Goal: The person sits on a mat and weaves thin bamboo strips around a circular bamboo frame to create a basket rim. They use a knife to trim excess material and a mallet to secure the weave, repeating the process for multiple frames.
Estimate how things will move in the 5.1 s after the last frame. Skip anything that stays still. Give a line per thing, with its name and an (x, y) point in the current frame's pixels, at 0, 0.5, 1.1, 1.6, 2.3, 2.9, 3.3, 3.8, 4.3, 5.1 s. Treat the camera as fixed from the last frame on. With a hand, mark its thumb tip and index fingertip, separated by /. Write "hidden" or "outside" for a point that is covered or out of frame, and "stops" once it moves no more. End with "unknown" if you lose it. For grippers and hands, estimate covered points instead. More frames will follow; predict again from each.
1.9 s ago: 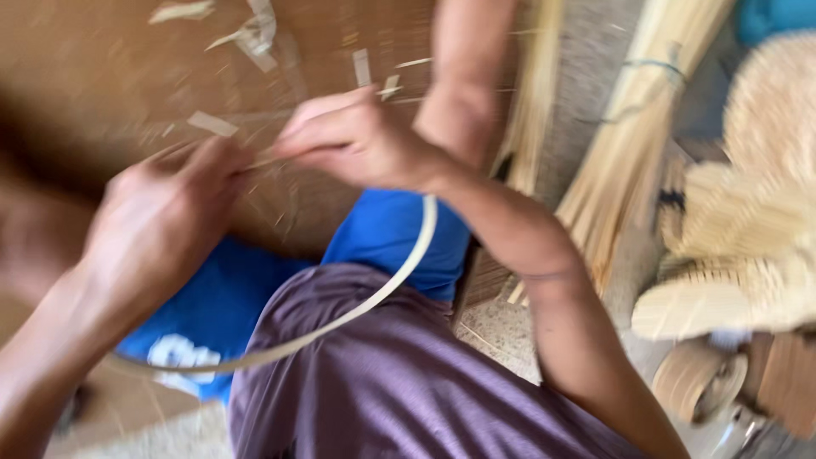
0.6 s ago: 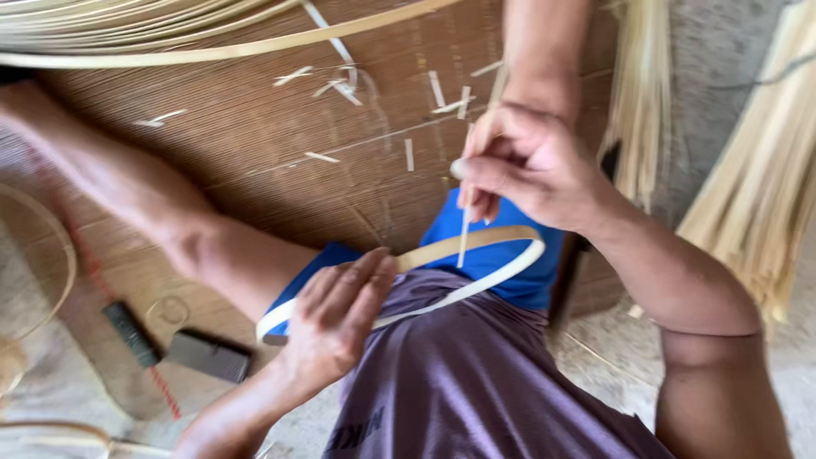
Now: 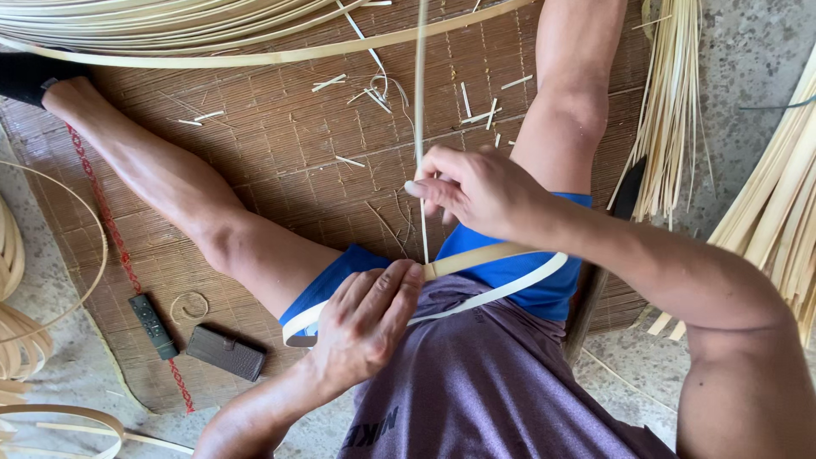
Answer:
wide bamboo strip hoop: (440, 268) (438, 256) (435, 245) (421, 244) (423, 233) (409, 335) (393, 229) (412, 235) (362, 158) (327, 175)
thin bamboo binding strip: (420, 121) (486, 197) (387, 150) (340, 196) (396, 228) (367, 346) (369, 309) (296, 102) hidden hidden
left hand: (411, 297)/(416, 264) (399, 289)/(410, 253) (407, 259)/(417, 233) (404, 261)/(395, 245) (393, 253)/(384, 240) (388, 252)/(375, 240) (384, 246)/(387, 250) (383, 260)/(384, 229) (365, 178)/(371, 149) (310, 213)/(308, 197)
right hand: (411, 195)/(425, 195) (438, 304)/(425, 290) (399, 217)/(425, 220) (380, 222)/(389, 218) (354, 213)/(373, 213) (367, 242)/(372, 233) (405, 270)/(386, 258) (367, 197)/(387, 205) (380, 157)/(391, 149) (378, 180)/(377, 172)

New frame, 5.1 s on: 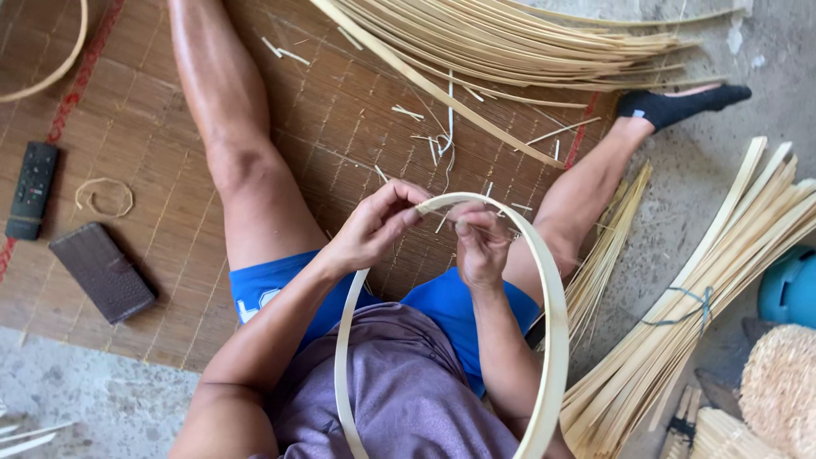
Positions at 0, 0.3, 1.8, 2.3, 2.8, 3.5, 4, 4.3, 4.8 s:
wide bamboo strip hoop: (436, 201) (410, 240) (399, 181) (418, 192) (439, 217) (421, 179) (433, 208) (434, 230) (427, 238)
thin bamboo binding strip: hidden (395, 261) (573, 190) (605, 207) (506, 299) (669, 251) stops
knife with dark blade and wooden handle: hidden hidden (514, 387) (581, 346) (512, 297) (576, 333) (594, 287) (556, 280) (594, 278)
left hand: (415, 217)/(423, 206) (402, 268)/(395, 249) (394, 178)/(394, 176) (414, 196)/(414, 193) (434, 211)/(434, 209) (422, 194)/(422, 175) (435, 239)/(431, 225) (435, 247)/(427, 236) (432, 252)/(425, 241)
right hand: (459, 227)/(462, 222) (423, 266)/(434, 263) (518, 369)/(531, 374) (479, 266)/(470, 221) (454, 216)/(449, 199) (476, 256)/(464, 216) (459, 275)/(465, 228) (457, 268)/(456, 219) (489, 260)/(492, 215)

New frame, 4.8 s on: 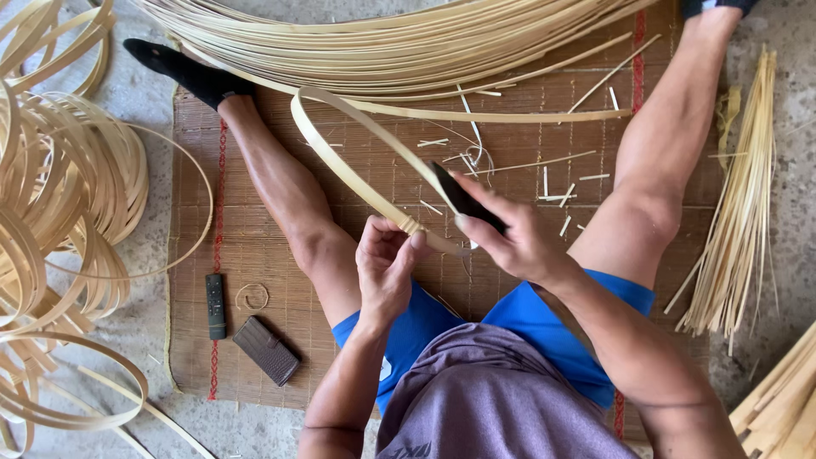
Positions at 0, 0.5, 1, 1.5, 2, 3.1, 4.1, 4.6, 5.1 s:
wide bamboo strip hoop: (409, 224) (429, 220) (436, 226) (394, 173) (411, 197) (423, 211) (434, 201) (411, 160) (407, 109)
knife with dark blade and wooden handle: (491, 223) (541, 289) (551, 286) (564, 290) (462, 241) (509, 209) (461, 248) (700, 215) (599, 375)
left hand: (419, 236)/(408, 228) (440, 257)/(445, 257) (408, 214)/(420, 186) (402, 181)/(407, 178) (425, 219)/(436, 216) (425, 219)/(433, 222) (409, 213)/(430, 192) (406, 170)/(401, 162) (402, 122)/(393, 116)
right hand: (462, 225)/(455, 176) (533, 190)/(484, 196) (528, 172)/(491, 186) (505, 226)/(488, 182) (442, 252)/(434, 208) (487, 216)/(493, 175) (445, 260)/(435, 197) (702, 189)/(746, 155) (664, 194)/(672, 164)

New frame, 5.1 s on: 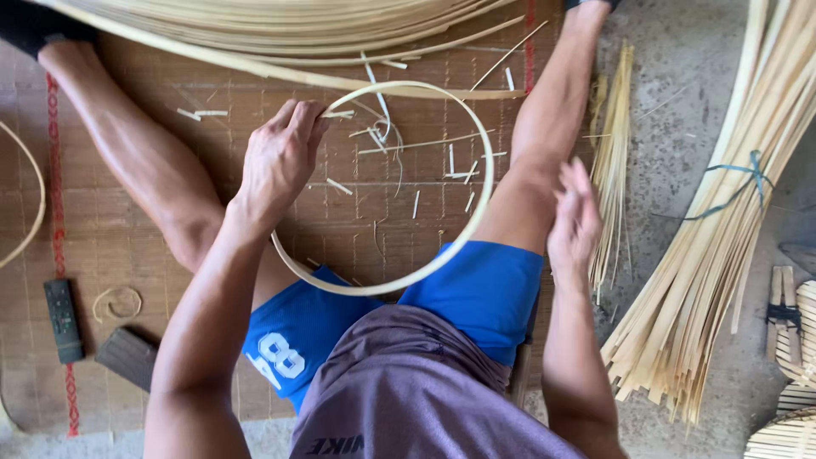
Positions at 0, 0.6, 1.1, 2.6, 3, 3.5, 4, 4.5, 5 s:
wide bamboo strip hoop: (334, 107) (307, 49) (379, 14) outside (334, 12) hidden hidden hidden hidden
wide flexible bamboo strip: (281, 74) (281, 74) (281, 74) (281, 74) (281, 74) (281, 74) (268, 71) (422, 106) (377, 260)
left hand: (328, 121)/(318, 114) (303, 54)/(270, 67) (248, 131)/(249, 100) (279, 176)/(264, 137) (278, 193)/(267, 158) outside (292, 148)/(303, 142) (338, 94)/(348, 92) (135, 154)/(157, 115)
right hand: (570, 197)/(575, 170) (447, 195)/(446, 147) (465, 78)/(515, 23) (491, 91)/(492, 52) (486, 106)/(488, 71) (466, 121)/(458, 108) (482, 83)/(467, 83) (573, 129)/(558, 129) outside

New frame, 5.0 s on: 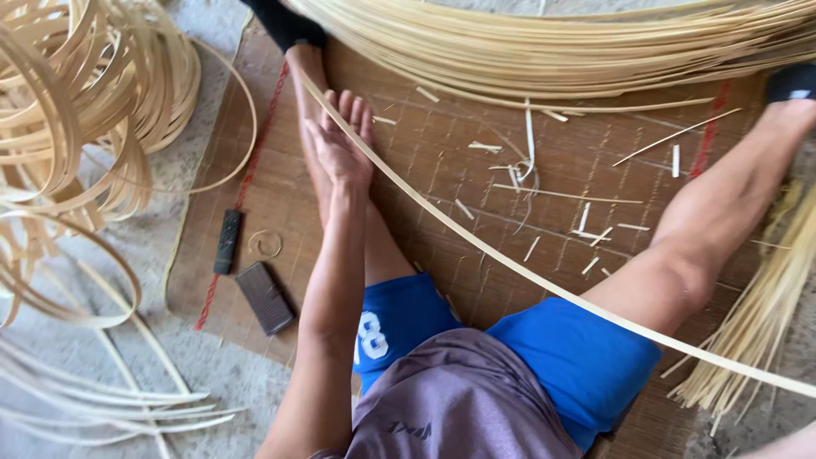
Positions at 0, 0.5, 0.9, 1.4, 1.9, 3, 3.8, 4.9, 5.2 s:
thin bamboo binding strip: (567, 195) (567, 195) (567, 195) (567, 195) (567, 195) (533, 153) (506, 137) (505, 239) (496, 279)
wide flexible bamboo strip: (491, 252) (493, 294) (401, 289) (361, 269) (361, 269) (505, 287) (519, 290) (537, 272) (540, 272)
left hand: (304, 118)/(329, 91) (310, 75)/(315, 59) (474, 181)/(480, 180) (478, 181)/(480, 184) (482, 182)/(479, 185) (456, 256)/(471, 234) (464, 271)/(481, 243) (473, 271)/(491, 247) (466, 273)/(494, 248)
right hand: outside/(815, 35) outside (523, 217)/(504, 208) (504, 197)/(493, 178) (508, 197)/(501, 186) (554, 154)/(559, 150) (540, 194)/(536, 158) (487, 305)/(495, 295) (498, 303)/(492, 286)

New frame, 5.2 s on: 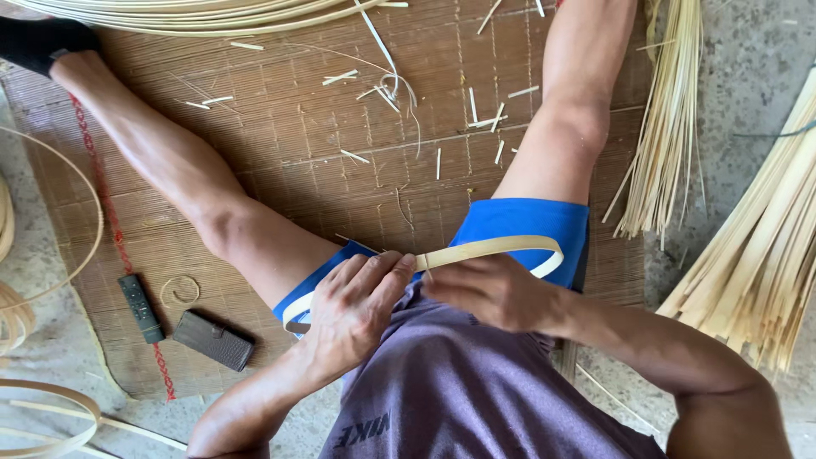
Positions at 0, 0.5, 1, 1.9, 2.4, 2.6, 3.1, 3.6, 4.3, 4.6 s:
thin bamboo binding strip: (427, 268) (350, 148) (374, 339) (309, 178) (349, 414) (302, 203) (337, 380) (326, 332) hidden hidden
wide flexible bamboo strip: (465, 251) (459, 237) (420, 199) (420, 215) (396, 196) (396, 208) (380, 187) (260, 280) (365, 0) (346, 140)
left hand: (391, 289)/(407, 253) (386, 279)/(397, 242) (364, 228)/(350, 217) (374, 246)/(368, 230) (366, 213)/(355, 203) (367, 231)/(362, 211) (356, 206)/(342, 198) (348, 197)/(347, 202) (293, 58)/(292, 34) (292, 152)/(293, 135)
right hand: (438, 302)/(424, 289) (389, 227)/(407, 230) (387, 285)/(383, 279) (349, 197)/(371, 198) (369, 265)/(358, 261) (340, 183)/(356, 188) (361, 262)/(352, 256) (338, 224)/(340, 220) (315, 29)/(308, 23) (335, 122)/(337, 129)

